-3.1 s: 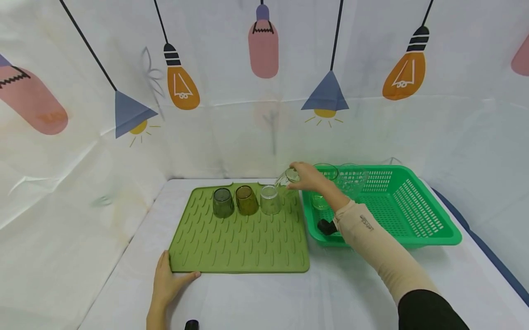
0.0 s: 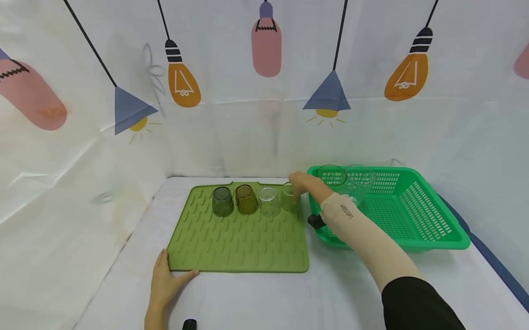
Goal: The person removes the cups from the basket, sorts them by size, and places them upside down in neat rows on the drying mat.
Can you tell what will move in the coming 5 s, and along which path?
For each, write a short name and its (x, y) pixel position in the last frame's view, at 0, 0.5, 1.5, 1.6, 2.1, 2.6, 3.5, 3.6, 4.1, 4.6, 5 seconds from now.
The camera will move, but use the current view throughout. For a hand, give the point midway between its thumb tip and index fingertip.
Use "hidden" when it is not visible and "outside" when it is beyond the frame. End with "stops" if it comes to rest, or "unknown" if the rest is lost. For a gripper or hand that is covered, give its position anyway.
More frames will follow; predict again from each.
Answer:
tall clear glass: (359, 185) (359, 185) (359, 185) (359, 185) (359, 185) (359, 185) (359, 185) (359, 185) (358, 190) (366, 193) (371, 193)
right hand: (294, 196) (290, 189) (321, 202) (325, 206) (335, 216) (360, 196) (368, 176) (367, 176) (365, 176) (372, 179) (380, 177)

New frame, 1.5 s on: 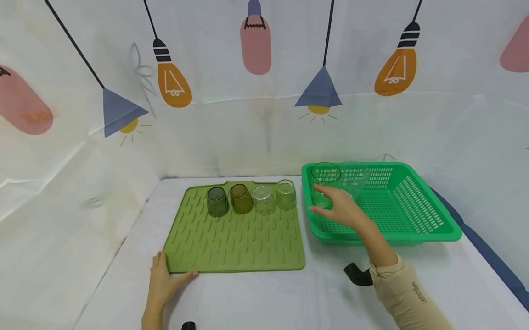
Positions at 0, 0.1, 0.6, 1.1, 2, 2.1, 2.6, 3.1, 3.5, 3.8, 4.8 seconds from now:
tall clear glass: (352, 182) (352, 182) (352, 182) (352, 182) (352, 182) (352, 182) (350, 185) (358, 188) (362, 187) (366, 190) (357, 213)
right hand: (315, 199) (319, 203) (329, 213) (353, 192) (361, 171) (360, 172) (358, 172) (365, 175) (372, 172) (379, 176) (364, 200)

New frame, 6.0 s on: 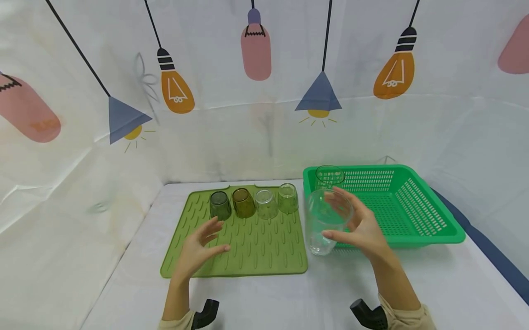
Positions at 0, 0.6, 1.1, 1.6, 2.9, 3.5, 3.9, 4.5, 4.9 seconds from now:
tall clear glass: (326, 221) (312, 222) (302, 222) (300, 222) (299, 216) (307, 216) (307, 217) (307, 222) (303, 223)
left hand: (222, 235) (271, 217) (295, 212) (299, 212) (297, 211) (281, 212) (279, 214) (273, 233) (231, 253)
right hand: (331, 213) (317, 214) (307, 211) (306, 213) (314, 216) (335, 209) (332, 213) (331, 216) (325, 217)

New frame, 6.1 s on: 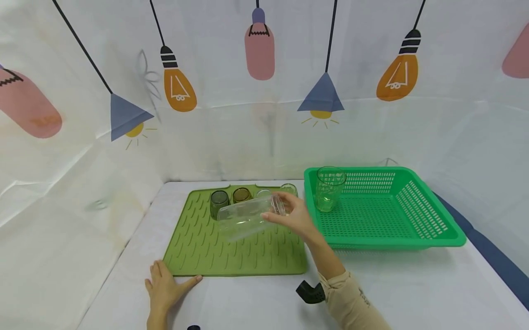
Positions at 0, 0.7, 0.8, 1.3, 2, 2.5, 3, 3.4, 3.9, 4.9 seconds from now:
tall clear glass: (250, 218) (222, 220) (220, 222) (206, 230) (195, 233) (188, 235) stops
right hand: (267, 206) (232, 207) (228, 210) (210, 220) (188, 221) (181, 232) (201, 230) (217, 226) (249, 218) (317, 209)

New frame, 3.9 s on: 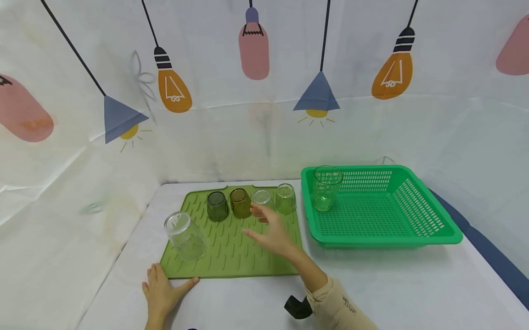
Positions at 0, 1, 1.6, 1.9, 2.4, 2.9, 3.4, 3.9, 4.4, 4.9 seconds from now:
tall green-tinted glass: (326, 189) (326, 189) (326, 189) (326, 189) (326, 189) (325, 188) (326, 183) (324, 188) (307, 205) (295, 220)
right hand: (246, 219) (315, 208) (333, 181) (337, 168) (330, 176) (329, 178) (334, 171) (330, 176) (309, 195) (297, 212)

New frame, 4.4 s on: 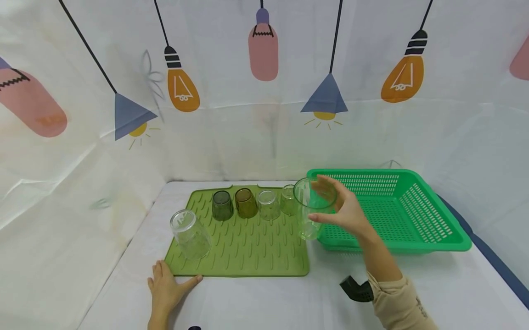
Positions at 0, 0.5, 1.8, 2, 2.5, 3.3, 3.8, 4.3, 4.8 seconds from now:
tall green-tinted glass: (314, 208) (302, 223) (283, 234) (283, 232) (282, 234) (296, 230) (298, 227) (294, 227) (288, 224)
left hand: (176, 274) (191, 272) (289, 228) (288, 230) (271, 227) (266, 225) (265, 238) (206, 261) (179, 273)
right hand: (316, 198) (304, 215) (281, 234) (281, 234) (300, 233) (318, 228) (322, 224) (316, 221) (310, 217)

